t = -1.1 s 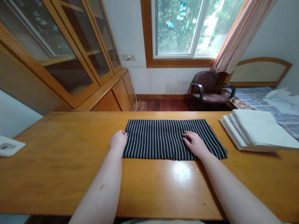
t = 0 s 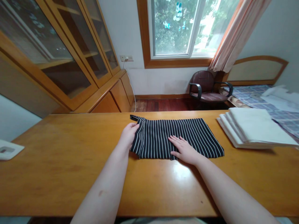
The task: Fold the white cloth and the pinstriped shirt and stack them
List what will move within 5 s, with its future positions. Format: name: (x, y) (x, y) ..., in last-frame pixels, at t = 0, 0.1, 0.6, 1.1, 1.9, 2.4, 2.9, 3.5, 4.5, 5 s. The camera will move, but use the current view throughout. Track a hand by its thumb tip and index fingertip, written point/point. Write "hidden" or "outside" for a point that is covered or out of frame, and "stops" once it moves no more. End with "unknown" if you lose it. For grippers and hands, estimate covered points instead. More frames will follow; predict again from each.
black pinstriped shirt: (174, 138) (177, 138) (184, 137) (184, 137) (186, 139) (185, 139) (184, 140) (176, 144) (172, 143) (172, 141)
left hand: (140, 124)/(139, 126) (150, 124)/(149, 124) (175, 137)/(175, 136) (172, 158)/(174, 147) (175, 161)/(178, 153) (180, 170)/(184, 158) (147, 129)/(146, 123) (147, 135)/(144, 137) (156, 138)/(157, 138) (154, 134)/(152, 132)
right hand: (171, 153)/(168, 138) (173, 148)/(170, 136) (178, 138)/(177, 130) (176, 142)/(172, 140) (180, 135)/(181, 132) (170, 124)/(173, 127) (173, 123)/(174, 126) (168, 129)/(169, 128) (186, 141)/(186, 142) (185, 136)/(186, 137)

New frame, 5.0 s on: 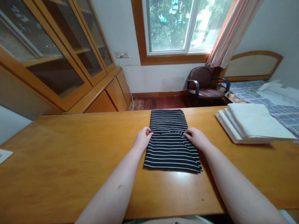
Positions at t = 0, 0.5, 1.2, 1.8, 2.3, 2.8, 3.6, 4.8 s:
black pinstriped shirt: (171, 139) (171, 140) (171, 140) (171, 139) (172, 139) (172, 138) (171, 138) (162, 136)
left hand: (152, 133)/(150, 131) (153, 133)/(153, 132) (155, 137)/(154, 130) (154, 133)/(153, 134) (162, 139)/(166, 135) (167, 147)/(170, 137) (147, 140)/(148, 128) (146, 131)/(147, 132)
right hand: (184, 134)/(184, 135) (178, 137)/(178, 134) (180, 134)/(180, 136) (180, 133)/(181, 135) (179, 133)/(179, 135) (183, 135)/(178, 132) (177, 142)/(172, 133) (178, 159)/(170, 134)

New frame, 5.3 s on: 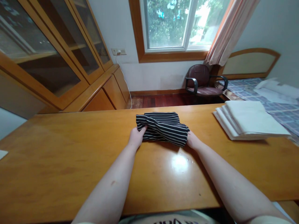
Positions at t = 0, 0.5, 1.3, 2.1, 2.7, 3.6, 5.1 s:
black pinstriped shirt: (163, 129) (162, 128) (165, 131) (164, 133) (162, 136) stops
left hand: (147, 126)/(146, 127) (150, 131)/(147, 122) (150, 133)/(144, 125) (147, 130)/(143, 130) (145, 133)/(143, 136) (163, 141)/(156, 128) (159, 139)/(148, 128)
right hand: (178, 131)/(174, 130) (175, 134)/(175, 129) (184, 126)/(183, 133) (184, 127)/(182, 131) (181, 127)/(181, 133) (183, 123)/(182, 123) (154, 131)/(153, 124)

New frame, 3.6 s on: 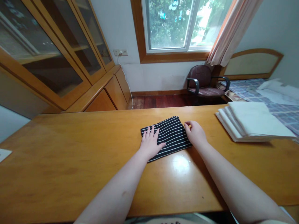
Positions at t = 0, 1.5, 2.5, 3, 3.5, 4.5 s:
black pinstriped shirt: (166, 138) (166, 138) (166, 138) (165, 137) (168, 144) (167, 157)
left hand: (165, 143)/(158, 129) (161, 140)/(149, 128) (171, 148)/(164, 132) (164, 138)/(152, 128) (150, 131)/(146, 123) (153, 136)/(152, 124)
right hand: (185, 124)/(185, 124) (156, 132)/(155, 125) (164, 133)/(162, 126) (169, 129)/(170, 120) (173, 128)/(180, 130) (167, 141)/(168, 133)

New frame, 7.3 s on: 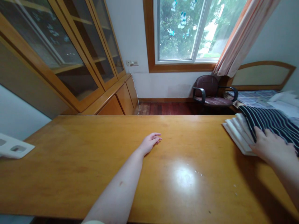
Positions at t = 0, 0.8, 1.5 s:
black pinstriped shirt: (273, 126) (280, 132) (280, 132)
left hand: (160, 139)/(160, 136) (160, 139)/(160, 136) (163, 140)/(159, 128)
right hand: (247, 138)/(255, 128) (244, 141)/(248, 134) (174, 139)/(179, 128)

